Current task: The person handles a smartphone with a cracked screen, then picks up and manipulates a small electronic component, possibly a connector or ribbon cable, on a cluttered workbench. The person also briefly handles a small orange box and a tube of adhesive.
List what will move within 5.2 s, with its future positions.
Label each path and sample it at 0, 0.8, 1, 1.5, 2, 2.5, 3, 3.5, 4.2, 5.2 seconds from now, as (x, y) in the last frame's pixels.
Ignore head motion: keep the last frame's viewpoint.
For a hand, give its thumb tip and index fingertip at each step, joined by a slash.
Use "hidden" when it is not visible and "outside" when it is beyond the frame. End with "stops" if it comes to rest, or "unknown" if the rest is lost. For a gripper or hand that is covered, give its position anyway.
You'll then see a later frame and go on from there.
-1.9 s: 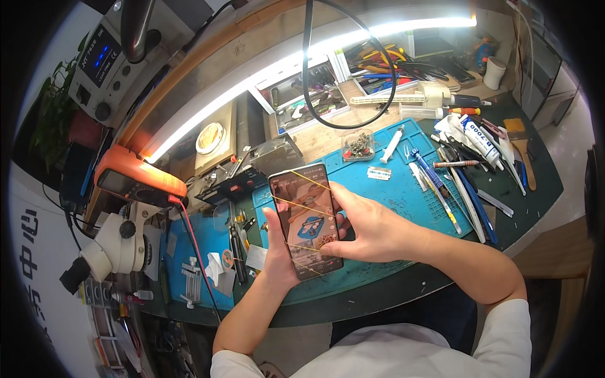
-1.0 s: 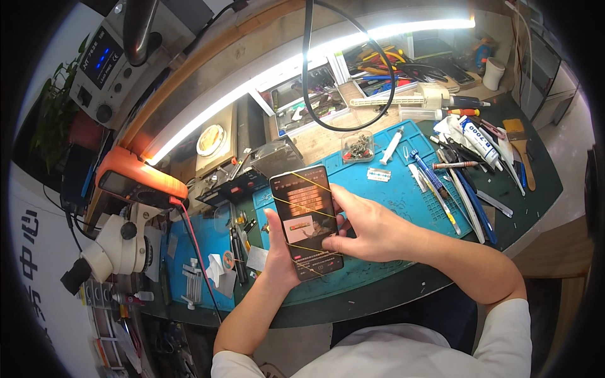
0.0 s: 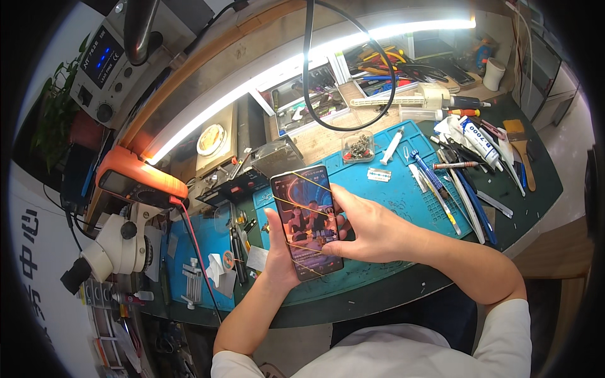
smartphone wrapped in yellow rubber bands: (307, 223) (307, 223) (308, 223) (308, 222) (308, 223) (310, 224) (312, 224) (312, 224) (290, 215) (304, 215)
left hand: (255, 208)/(327, 201) (253, 209)/(325, 197) (254, 208)/(322, 194) (256, 209)/(329, 200) (256, 208)/(331, 202) (265, 212)/(328, 197) (266, 214)/(332, 201) (263, 212)/(326, 201) (239, 207)/(298, 185) (258, 202)/(315, 189)
right hand: (323, 247)/(320, 200) (324, 250)/(322, 200) (323, 233)/(321, 198) (322, 247)/(318, 198) (324, 248)/(319, 197) (320, 229)/(320, 202) (321, 225)/(325, 206) (322, 208)/(327, 209) (322, 211)/(321, 193) (341, 187)/(330, 182)

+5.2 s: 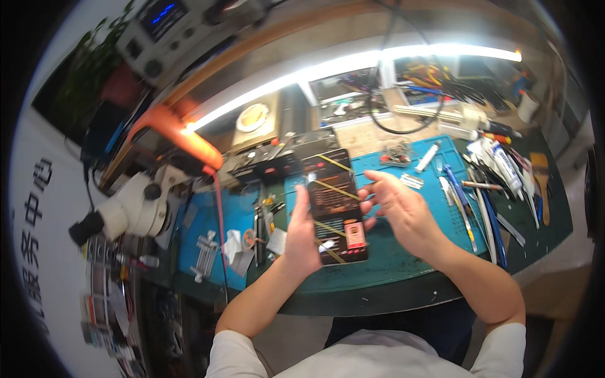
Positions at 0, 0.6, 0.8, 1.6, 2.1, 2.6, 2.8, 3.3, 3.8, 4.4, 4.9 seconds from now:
smartphone wrapped in yellow rubber bands: (336, 207) (298, 275) (284, 289) (181, 249) (193, 243) stops
left hand: (292, 186)/(350, 184) (247, 261)/(305, 246) (235, 281)/(286, 265) (152, 235)/(174, 239) (168, 245)/(169, 242) (163, 287)/(159, 284) (170, 290)/(162, 287) (232, 345)/(217, 342) (315, 366)/(319, 360) outside outside
right hand: (378, 185)/(364, 180) (379, 183)/(363, 174) (378, 180)/(364, 171) (389, 169)/(375, 158) (397, 170)/(384, 154) (385, 190)/(377, 161) (395, 242)/(386, 211) (371, 287)/(379, 258) (378, 268)/(378, 237) (230, 366)/(220, 351) (136, 309)/(137, 294)

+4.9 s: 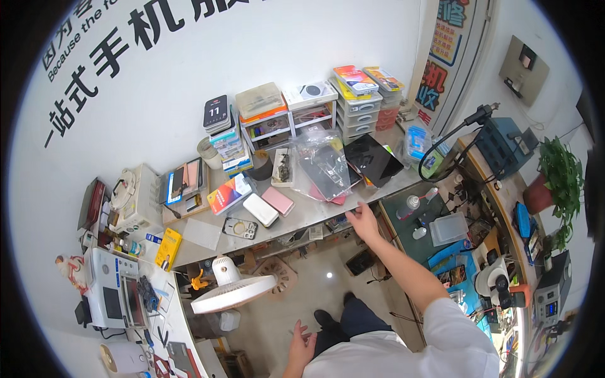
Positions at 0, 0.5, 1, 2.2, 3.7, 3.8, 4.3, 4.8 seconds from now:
clear plastic bag: (320, 163) (312, 152) (284, 149) (336, 197) hidden hidden hidden hidden
long black circuit board with gold edges: hidden (334, 177) (327, 171) (418, 359) (463, 364) stops
left hand: (315, 335)/(298, 322) (308, 241)/(287, 218) (274, 186)/(276, 191) (407, 327)/(407, 320) (452, 351)/(452, 350) (455, 347)/(459, 345) (475, 305)/(484, 303) (475, 307)/(481, 306)
right hand: (349, 215)/(361, 205) (323, 204)/(312, 195) (329, 192)/(333, 179) (418, 370)/(413, 362) outside outside stops

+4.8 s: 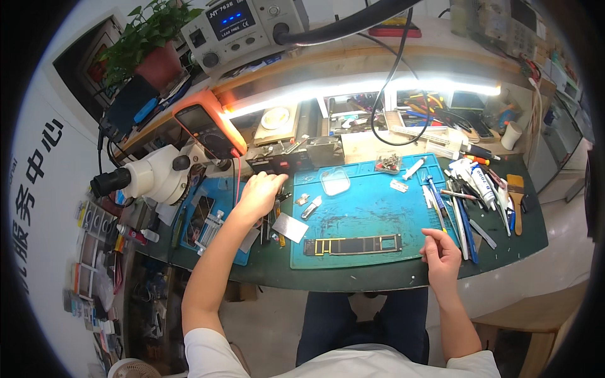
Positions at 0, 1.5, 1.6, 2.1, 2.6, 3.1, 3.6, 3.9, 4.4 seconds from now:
small black connector module with ribbon cable: hidden (343, 212) (350, 210) (356, 227) stops
left hand: (274, 191)/(283, 179) (337, 220)/(341, 213) (344, 217)/(350, 211) (345, 222)/(352, 221) (350, 236)/(353, 218) (350, 238)/(350, 225) stops
right hand: (429, 238)/(422, 232) (352, 214)/(347, 200) (359, 212)/(354, 198) (361, 233)/(359, 217) (368, 231)/(364, 222) (368, 234)/(363, 226) stops

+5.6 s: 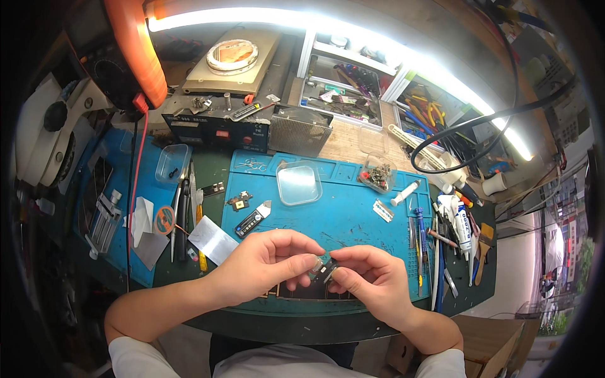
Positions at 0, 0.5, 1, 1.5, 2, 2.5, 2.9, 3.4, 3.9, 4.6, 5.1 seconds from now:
small black connector module with ribbon cable: (323, 268) (323, 270) (321, 272) (321, 272) (321, 272) (321, 271) (321, 270) (321, 266) (321, 260) stops
left hand: (310, 261)/(320, 257) (310, 260)/(319, 257) (311, 259)/(320, 258) (310, 259)/(319, 260) (311, 260)/(320, 260) (309, 260)/(321, 260) (308, 259)/(321, 258) (310, 257)/(322, 247) (310, 266)/(318, 248) (308, 266)/(316, 233) (306, 269)/(314, 236)
right hand: (338, 275)/(330, 256) (338, 275)/(329, 257) (337, 276)/(328, 258) (339, 273)/(328, 258) (340, 272)/(329, 258) (335, 281)/(329, 256) (334, 280)/(329, 256) (334, 275)/(330, 254) (331, 270)/(329, 251) (337, 260)/(333, 244) (338, 258)/(332, 249)

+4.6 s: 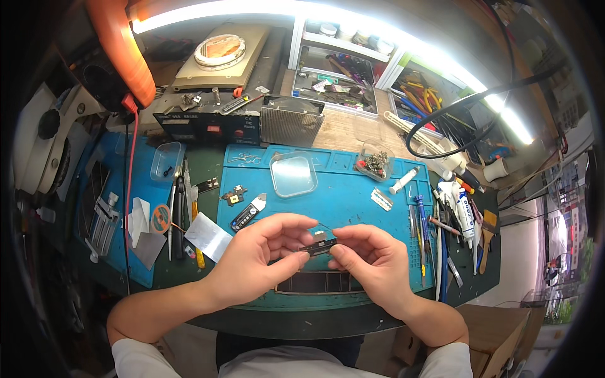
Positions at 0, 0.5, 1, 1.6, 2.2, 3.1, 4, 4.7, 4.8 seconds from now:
small black connector module with ribbon cable: (320, 245) (319, 247) (325, 248) (321, 249) (316, 248) (317, 243) (322, 272) (316, 271) (319, 266)
left hand: (306, 259)/(313, 224) (304, 262)/(311, 228) (307, 267)/(318, 234) (306, 269)/(315, 230) (300, 258)/(308, 225) (297, 250)/(299, 213) (301, 272)/(317, 261) (296, 271)/(307, 267) (297, 268)/(310, 263)
right hand: (335, 252)/(331, 236) (336, 250)/(330, 241) (336, 250)/(331, 240) (333, 251)/(332, 242) (335, 253)/(331, 245) (336, 251)/(331, 247) (331, 270)/(334, 261) (334, 271)/(339, 265) (332, 270)/(337, 265)

